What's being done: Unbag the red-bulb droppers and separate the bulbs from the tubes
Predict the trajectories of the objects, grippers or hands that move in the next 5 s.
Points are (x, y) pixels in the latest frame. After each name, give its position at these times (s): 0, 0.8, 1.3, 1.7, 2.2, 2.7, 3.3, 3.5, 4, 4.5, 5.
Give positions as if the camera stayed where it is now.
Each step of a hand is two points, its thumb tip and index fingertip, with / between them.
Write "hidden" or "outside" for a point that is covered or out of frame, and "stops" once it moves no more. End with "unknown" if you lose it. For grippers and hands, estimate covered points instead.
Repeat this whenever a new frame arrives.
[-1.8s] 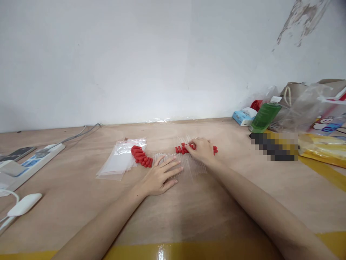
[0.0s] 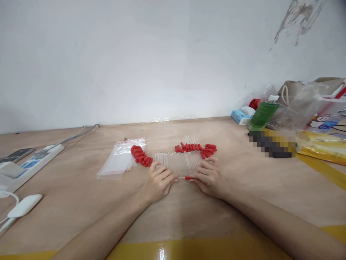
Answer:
red rubber bulb: (188, 178) (215, 143) (210, 146) (211, 146) hidden hidden hidden hidden hidden hidden hidden
clear dropper tube: (180, 178) (168, 153) (167, 158) hidden hidden hidden hidden hidden hidden hidden hidden
red rubber bulb: hidden hidden hidden hidden (190, 146) (185, 140) (183, 174) (185, 176) (187, 179) (217, 141) (206, 151)
clear dropper tube: hidden hidden hidden hidden (187, 140) (180, 136) (176, 174) (178, 176) (179, 179) (164, 152) (169, 160)
left hand: (176, 178)/(178, 177) (162, 162)/(168, 154) (170, 168)/(171, 162) (177, 184)/(182, 165) (170, 167)/(172, 158) (166, 167)/(169, 159) (176, 176)/(179, 172) (177, 178)/(180, 174) (176, 180)/(179, 179) (160, 158)/(163, 150) (173, 168)/(173, 160)
right hand: (193, 179)/(192, 179) (218, 145)/(216, 141) (213, 147)/(212, 147) (217, 146)/(215, 144) (188, 146)/(189, 148) (186, 139)/(186, 142) (191, 176)/(187, 177) (188, 176)/(185, 174) (193, 178)/(189, 181) (219, 143)/(218, 137) (207, 155)/(206, 155)

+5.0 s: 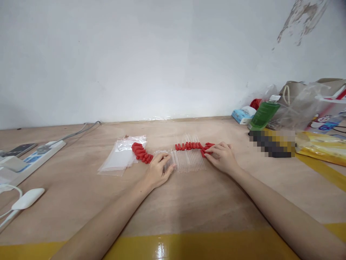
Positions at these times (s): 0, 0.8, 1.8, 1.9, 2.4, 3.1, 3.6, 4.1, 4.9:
red rubber bulb: hidden (189, 146) (186, 170) (187, 169) (188, 173) (215, 141) (207, 149) (211, 144) hidden
clear dropper tube: hidden (187, 139) (177, 169) (177, 169) (179, 173) (164, 150) (168, 156) hidden hidden
left hand: (173, 165)/(174, 158) (175, 172)/(179, 162) (173, 169)/(178, 166) (175, 170)/(178, 168) (175, 172)/(177, 171) (158, 160)/(165, 150) (170, 163)/(171, 159) (171, 173)/(173, 162) (172, 175)/(173, 162)
right hand: (206, 153)/(206, 153) (189, 146)/(188, 147) (194, 174)/(187, 171) (190, 177)/(186, 169) (189, 173)/(191, 174) (217, 143)/(213, 139) (208, 150)/(209, 151) (208, 144)/(208, 145) (195, 141)/(195, 141)

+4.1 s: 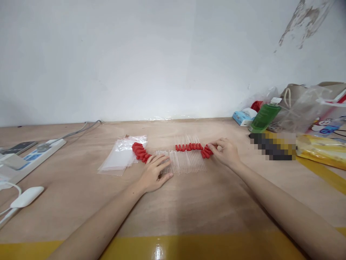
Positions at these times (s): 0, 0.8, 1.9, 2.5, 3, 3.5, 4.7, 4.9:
red rubber bulb: hidden (196, 141) (188, 167) (187, 175) (215, 146) (215, 142) hidden hidden
clear dropper tube: hidden (190, 138) (179, 164) (179, 175) (166, 154) (174, 152) hidden hidden
left hand: (171, 174)/(174, 162) (172, 175)/(173, 163) (171, 168)/(176, 161) (174, 174)/(175, 176) (160, 161)/(164, 157) (180, 162)/(183, 163) (172, 169)/(173, 163) (172, 169)/(173, 164)
right hand: (209, 145)/(209, 146) (195, 142)/(195, 142) (198, 171)/(192, 171) (191, 176)/(191, 178) (214, 149)/(211, 146) (215, 142)/(217, 144) (190, 148)/(195, 144) (193, 149)/(195, 148)

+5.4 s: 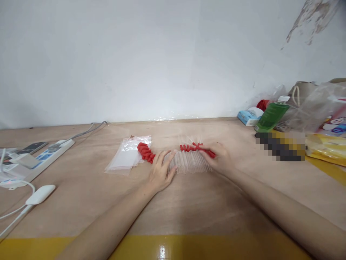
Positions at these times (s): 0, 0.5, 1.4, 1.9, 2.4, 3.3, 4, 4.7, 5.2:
red rubber bulb: (207, 152) (195, 175) (206, 172) (224, 136) (220, 144) hidden hidden hidden hidden
clear dropper tube: (196, 147) (184, 174) (175, 169) (173, 151) (177, 157) hidden hidden hidden hidden
red rubber bulb: hidden hidden hidden hidden hidden (194, 143) (197, 176) (206, 168) (228, 131)
clear dropper tube: hidden hidden hidden hidden hidden (189, 139) (186, 175) (174, 166) (176, 154)
left hand: (175, 166)/(176, 152) (183, 174)/(184, 172) (172, 171)/(175, 171) (168, 157)/(172, 154) (183, 170)/(182, 162) (177, 173)/(177, 164) (179, 177)/(183, 172) (168, 170)/(172, 168) (174, 159)/(178, 161)
right hand: (201, 152)/(199, 149) (194, 178)/(193, 175) (205, 174)/(203, 175) (223, 137)/(224, 136) (219, 142)/(220, 144) (194, 143)/(195, 143) (198, 176)/(197, 177) (205, 170)/(203, 169) (228, 132)/(229, 130)

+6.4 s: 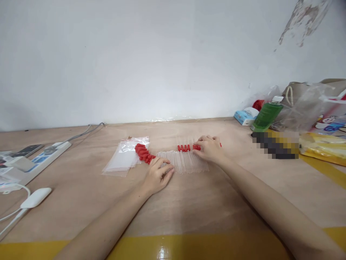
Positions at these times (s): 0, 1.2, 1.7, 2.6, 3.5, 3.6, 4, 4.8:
red rubber bulb: (197, 147) (188, 169) (187, 173) (213, 143) (218, 141) (218, 142) hidden hidden
clear dropper tube: (194, 141) (178, 169) (179, 174) (169, 153) (179, 157) hidden hidden hidden
left hand: (172, 170)/(174, 168) (176, 172)/(178, 165) (178, 174)/(179, 173) (165, 161)/(171, 155) (189, 172)/(187, 164) (183, 174)/(183, 167) (177, 170)/(178, 166) (176, 171)/(177, 167)
right hand: (194, 149)/(195, 148) (196, 174)/(190, 174) (189, 173)/(188, 172) (216, 145)/(213, 141) (215, 141)/(216, 143) (216, 142)/(217, 144) (212, 138)/(213, 140) (197, 144)/(196, 146)

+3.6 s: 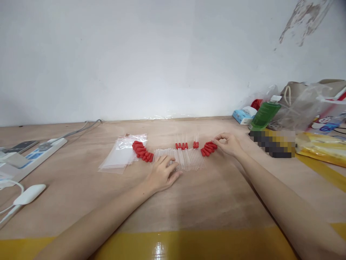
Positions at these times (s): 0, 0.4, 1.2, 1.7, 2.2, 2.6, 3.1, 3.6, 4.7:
red rubber bulb: hidden (194, 145) (194, 143) (190, 172) (187, 175) (195, 172) (211, 137) (207, 148) hidden
clear dropper tube: hidden (194, 138) (189, 138) (180, 172) (179, 174) (178, 171) (177, 150) (185, 157) hidden
left hand: (180, 172)/(180, 165) (174, 168)/(175, 164) (173, 169)/(174, 165) (175, 170)/(181, 166) (174, 175)/(178, 172) (169, 173)/(173, 171) (178, 156)/(183, 156) (193, 167)/(190, 154) (169, 167)/(171, 156)
right hand: (213, 140)/(215, 142) (210, 136)/(211, 138) (195, 142)/(194, 144) (195, 172)/(188, 168) (190, 175)/(187, 172) (199, 171)/(196, 171) (212, 141)/(212, 138) (207, 149)/(210, 151) (195, 140)/(196, 142)

